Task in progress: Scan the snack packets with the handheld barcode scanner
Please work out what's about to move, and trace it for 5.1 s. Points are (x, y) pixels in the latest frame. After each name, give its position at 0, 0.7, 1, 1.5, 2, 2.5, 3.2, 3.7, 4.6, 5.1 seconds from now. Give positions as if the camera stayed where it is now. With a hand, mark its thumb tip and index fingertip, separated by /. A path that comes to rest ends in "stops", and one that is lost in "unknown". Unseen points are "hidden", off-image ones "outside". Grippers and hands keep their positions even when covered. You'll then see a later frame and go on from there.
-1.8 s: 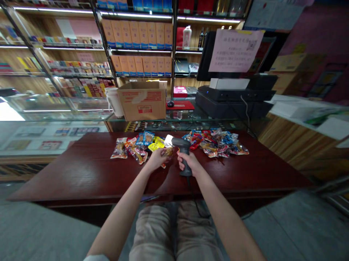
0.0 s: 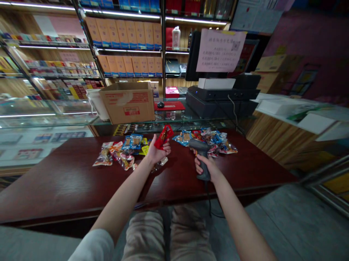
handheld barcode scanner: (202, 155) (186, 151) (186, 150) (187, 149) (207, 150) (214, 152) (213, 153) (184, 156) (184, 150) (205, 148)
red snack packet: (164, 136) (165, 143) (165, 144) (166, 144) (157, 144) stops
blue snack packet: (184, 137) (184, 137) (184, 137) (184, 137) (184, 137) (184, 137) (178, 133) (153, 135) (148, 145) (146, 150)
left hand: (158, 132)/(168, 140) (164, 144)/(174, 147) (164, 144)/(173, 148) (165, 144)/(174, 149) (157, 147)/(152, 144) (169, 140)/(165, 138) (179, 136)/(177, 133) (156, 137)/(153, 132) unknown
right hand: (196, 155)/(197, 155) (179, 152)/(179, 151) (179, 152)/(180, 151) (180, 151)/(182, 151) (200, 150)/(202, 152) (208, 151)/(210, 157) (207, 152)/(210, 157) (177, 156)/(177, 156) (178, 153)/(178, 151) (200, 147)/(201, 150)

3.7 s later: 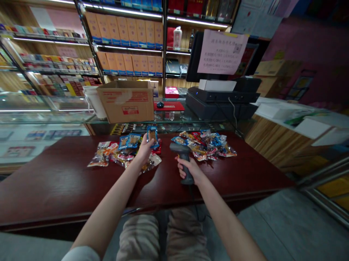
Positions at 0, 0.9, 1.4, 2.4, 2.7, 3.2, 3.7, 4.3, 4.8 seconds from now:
handheld barcode scanner: (184, 158) (183, 153) (205, 151) (205, 153) (196, 154) (175, 154) (178, 154) (210, 149) (213, 150)
blue snack packet: (152, 136) (147, 146) (144, 150) stops
blue snack packet: (179, 141) (179, 141) (179, 141) (173, 140) (161, 142) (156, 143) (158, 144) (154, 140) hidden
right hand: (177, 159)/(176, 158) (177, 155)/(177, 153) (200, 150)/(201, 152) (199, 152)/(200, 155) (191, 154)/(190, 153) (169, 154)/(168, 153) (172, 155)/(172, 154) (206, 149)/(204, 148) (208, 150)/(205, 150)

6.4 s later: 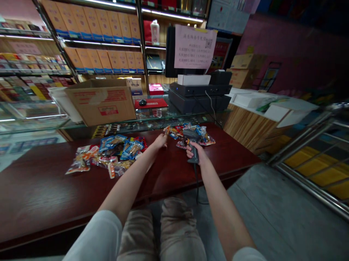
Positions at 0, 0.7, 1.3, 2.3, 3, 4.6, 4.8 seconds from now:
handheld barcode scanner: (193, 141) (168, 137) (164, 141) (161, 144) (201, 141) (201, 143) (181, 142)
clear and orange snack packet: hidden (137, 136) (134, 144) (140, 146) (134, 139) (131, 145) (131, 145)
dark snack packet with pink trim: (183, 144) (183, 144) (183, 144) (183, 144) (183, 144) (157, 138) (149, 145)
right hand: (188, 142)/(188, 143) (164, 138)/(162, 138) (160, 141)/(157, 142) (156, 146)/(155, 146) (197, 140)/(199, 144) (197, 142)/(198, 144) (177, 143)/(177, 142)

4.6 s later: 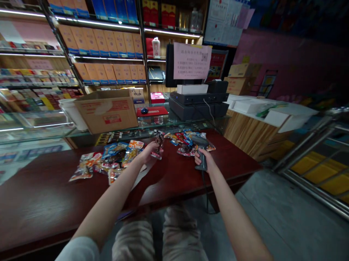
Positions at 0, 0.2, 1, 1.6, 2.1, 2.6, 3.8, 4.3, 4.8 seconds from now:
handheld barcode scanner: (201, 149) (181, 149) (168, 151) (166, 153) (164, 155) (165, 155) (207, 147) (206, 148) (187, 150)
dark snack packet with pink trim: (158, 144) (151, 151) (148, 156) (146, 159) (145, 160) (145, 160) (145, 156) stops
red snack packet: (178, 138) (178, 138) (178, 138) (178, 138) (178, 138) (178, 138) (178, 138) (178, 136) (162, 147)
left hand: (161, 147)/(161, 143) (152, 151)/(153, 147) unknown
right hand: (197, 148)/(198, 150) (178, 149)/(177, 148) (165, 152)/(162, 152) (162, 154)/(161, 155) (160, 158)/(159, 157) (161, 158)/(160, 156) (202, 146)/(203, 147) (203, 147)/(202, 148) (182, 150)/(183, 150)

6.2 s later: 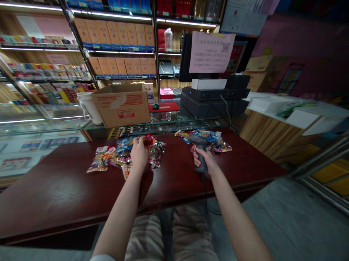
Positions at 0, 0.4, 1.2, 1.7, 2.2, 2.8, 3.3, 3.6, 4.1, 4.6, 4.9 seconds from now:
handheld barcode scanner: (200, 149) (216, 145) (216, 148) (214, 148) (186, 148) (187, 149) (219, 144) (222, 147) (221, 147) (221, 147) (210, 145)
red snack packet: (146, 140) (139, 147) stops
clear and orange snack packet: (182, 135) (182, 135) (175, 134) (170, 134) (155, 137) (157, 139) (159, 145) (151, 147) (167, 161) stops
blue snack packet: hidden hidden (192, 138) (192, 138) (192, 138) (192, 138) (192, 138) (192, 138) (187, 136) (177, 137) (171, 138)
left hand: (144, 147)/(147, 138) (156, 139)/(156, 136) unknown
right hand: (195, 148)/(194, 147) (212, 144)/(211, 145) (212, 147)/(210, 147) (209, 148)/(207, 147) (180, 147)/(179, 149) (182, 148)/(181, 149) (214, 142)/(213, 143) (218, 145)/(216, 146) (218, 145)/(215, 146) (216, 145)/(215, 147) (205, 143)/(203, 145)

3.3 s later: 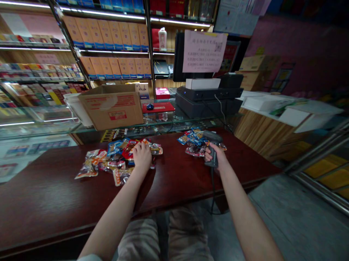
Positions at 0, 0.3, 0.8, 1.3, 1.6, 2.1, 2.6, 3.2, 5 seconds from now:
handheld barcode scanner: (213, 144) (216, 147) (215, 148) (215, 148) (204, 146) (177, 150) (174, 152) (197, 144) (199, 149)
clear and orange snack packet: (152, 148) (143, 150) (159, 164) stops
blue snack packet: (184, 139) (184, 139) (182, 137) (171, 139) (164, 140) (154, 139) (152, 138) (156, 146) hidden
dark snack packet with pink trim: (195, 150) (195, 150) (195, 150) (195, 150) (195, 150) (195, 150) (195, 150) (195, 150) (162, 144)
left hand: (148, 149)/(149, 146) (163, 147)/(160, 137) (184, 140)/(178, 138) unknown
right hand: (208, 143)/(207, 144) (212, 146)/(210, 147) (212, 145)/(209, 147) (210, 146)/(209, 148) (199, 144)/(197, 146) (172, 149)/(171, 150) (170, 152)/(170, 154) (193, 144)/(193, 145) (194, 147)/(191, 147)

